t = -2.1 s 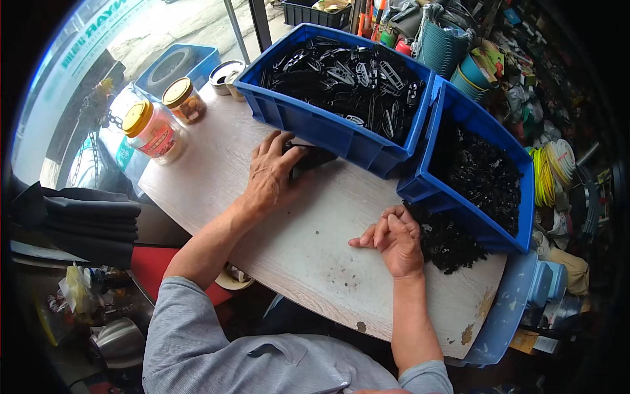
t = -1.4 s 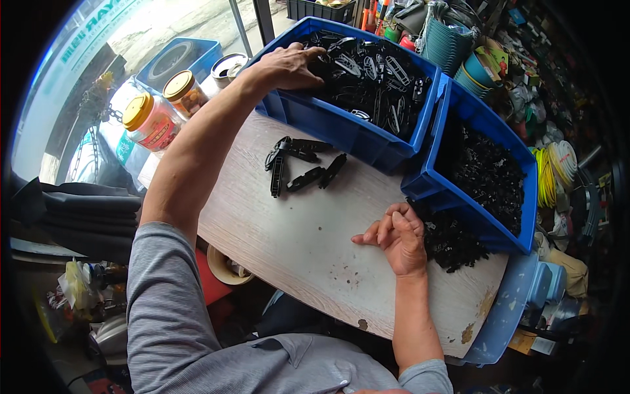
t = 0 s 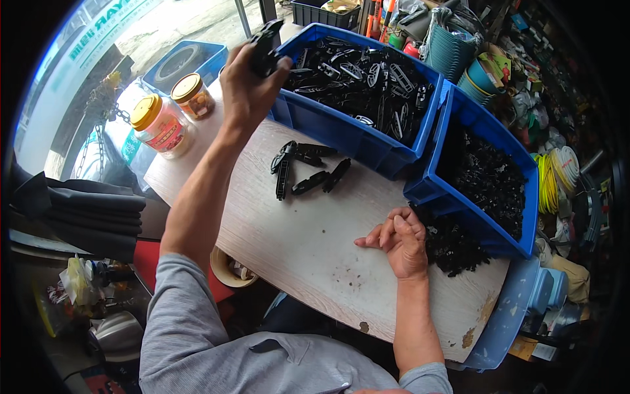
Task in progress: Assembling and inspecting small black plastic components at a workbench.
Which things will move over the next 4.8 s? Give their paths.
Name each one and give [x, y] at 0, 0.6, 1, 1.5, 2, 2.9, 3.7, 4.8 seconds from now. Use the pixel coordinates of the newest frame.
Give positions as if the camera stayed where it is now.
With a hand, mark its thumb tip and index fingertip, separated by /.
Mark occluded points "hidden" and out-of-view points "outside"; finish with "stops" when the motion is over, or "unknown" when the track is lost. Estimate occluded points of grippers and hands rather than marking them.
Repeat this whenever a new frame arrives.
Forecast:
handful of black plastic clips: [264, 49] [296, 151] hidden hidden hidden hidden hidden hidden
handful of black plastic clips: hidden hidden hidden [371, 94] [370, 92] [295, 114] hidden hidden
left hand: [290, 63]/[272, 54] [310, 159]/[298, 131] [392, 128]/[386, 76] [367, 106]/[374, 80] [369, 103]/[371, 85] [305, 121]/[297, 108] [379, 103]/[370, 55] [387, 88]/[385, 74]

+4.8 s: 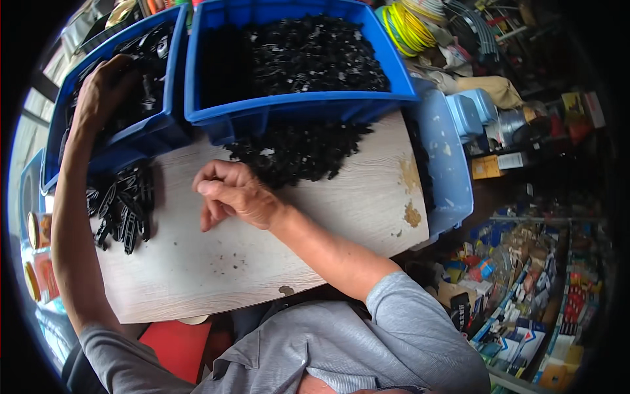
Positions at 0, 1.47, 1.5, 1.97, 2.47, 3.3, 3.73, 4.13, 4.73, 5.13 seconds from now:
handful of black plastic clips: [124, 77] [85, 187] [91, 186] hidden hidden hidden hidden hidden hidden hidden
handful of black plastic clips: hidden hidden hidden hidden hidden [152, 73] [140, 77] [95, 80] [135, 179] hidden
left hand: [134, 72]/[130, 59] [100, 171]/[85, 166] [105, 175]/[92, 170] [107, 166]/[87, 157] [164, 87]/[152, 66] [160, 90]/[152, 71] [148, 75]/[133, 75] [106, 69]/[96, 75] [155, 177]/[137, 165] [78, 243]/[61, 252]
right hand: [203, 185]/[199, 190] [211, 183]/[204, 184] [211, 183]/[204, 184] [211, 184]/[206, 186] [213, 184]/[207, 186] [214, 180]/[208, 182] [212, 180]/[207, 182] [212, 182]/[207, 184] [214, 181]/[206, 184] [218, 179]/[212, 178]

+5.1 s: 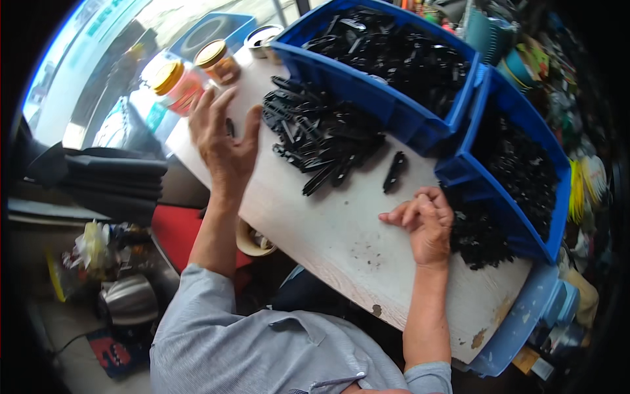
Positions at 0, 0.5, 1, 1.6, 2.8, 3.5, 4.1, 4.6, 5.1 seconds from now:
single oblong black plastic clip: [229, 128] [229, 128] [261, 128] hidden hidden hidden hidden hidden hidden
handful of black plastic clips: hidden hidden hidden hidden hidden [420, 75] [408, 33] [333, 104] hidden
left hand: [263, 111]/[240, 96] [250, 153]/[228, 126] [261, 130]/[249, 109] [416, 97]/[423, 57] [414, 82]/[428, 58] [413, 87]/[425, 66] [413, 46]/[415, 29] [339, 122]/[343, 101] [390, 112]/[387, 74]

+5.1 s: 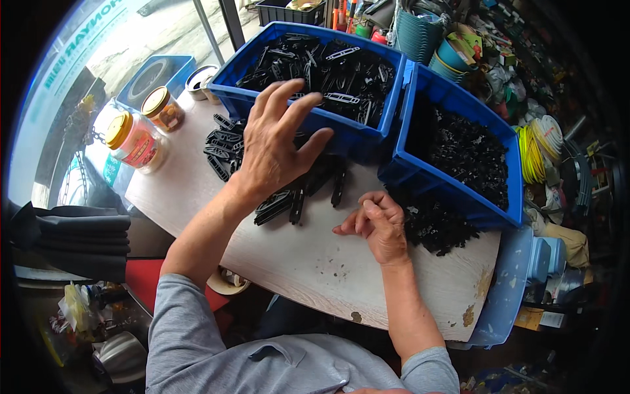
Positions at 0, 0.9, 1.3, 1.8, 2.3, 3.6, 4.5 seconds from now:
handful of black plastic clips: hidden hidden [383, 83] [375, 73] [320, 68] hidden hidden
left hand: [328, 132]/[320, 97] [380, 93]/[375, 68] [373, 94]/[379, 71] [363, 79]/[371, 65] [321, 80]/[330, 63] [316, 80]/[299, 51] [312, 76]/[308, 58]

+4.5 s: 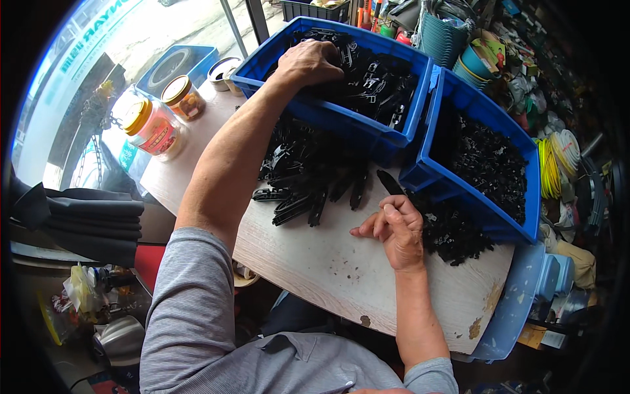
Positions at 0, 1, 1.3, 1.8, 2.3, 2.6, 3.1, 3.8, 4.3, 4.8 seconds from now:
handful of black plastic clips: [333, 59] [306, 42] [260, 99] hidden hidden hidden hidden hidden hidden hidden
handful of black plastic clips: hidden hidden hidden hidden hidden hidden [327, 45] [316, 51] [317, 51] [287, 29]
left hand: [339, 75]/[335, 56] [319, 55]/[312, 39] [275, 106]/[267, 83] [285, 121]/[270, 96] [346, 57]/[327, 24] [339, 55]/[324, 29] [325, 56]/[324, 31] [322, 52]/[323, 40] [319, 50]/[318, 44] [297, 32]/[293, 21]

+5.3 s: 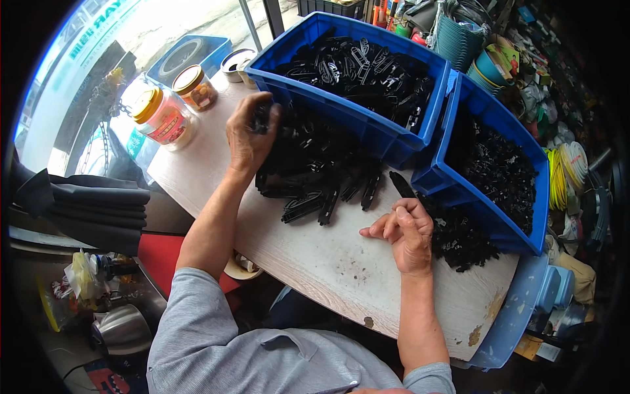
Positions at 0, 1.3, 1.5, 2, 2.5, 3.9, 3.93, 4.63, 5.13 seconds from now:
handful of black plastic clips: hidden [334, 69] [334, 70] [336, 64] [322, 31] [260, 122] [258, 124] hidden hidden
left hand: [278, 107]/[270, 93] [329, 89]/[344, 59] [328, 90]/[346, 60] [330, 75]/[347, 56] [332, 44]/[330, 21] [270, 125]/[259, 107] [269, 128]/[258, 110] [373, 100]/[372, 55] [358, 85]/[368, 55]

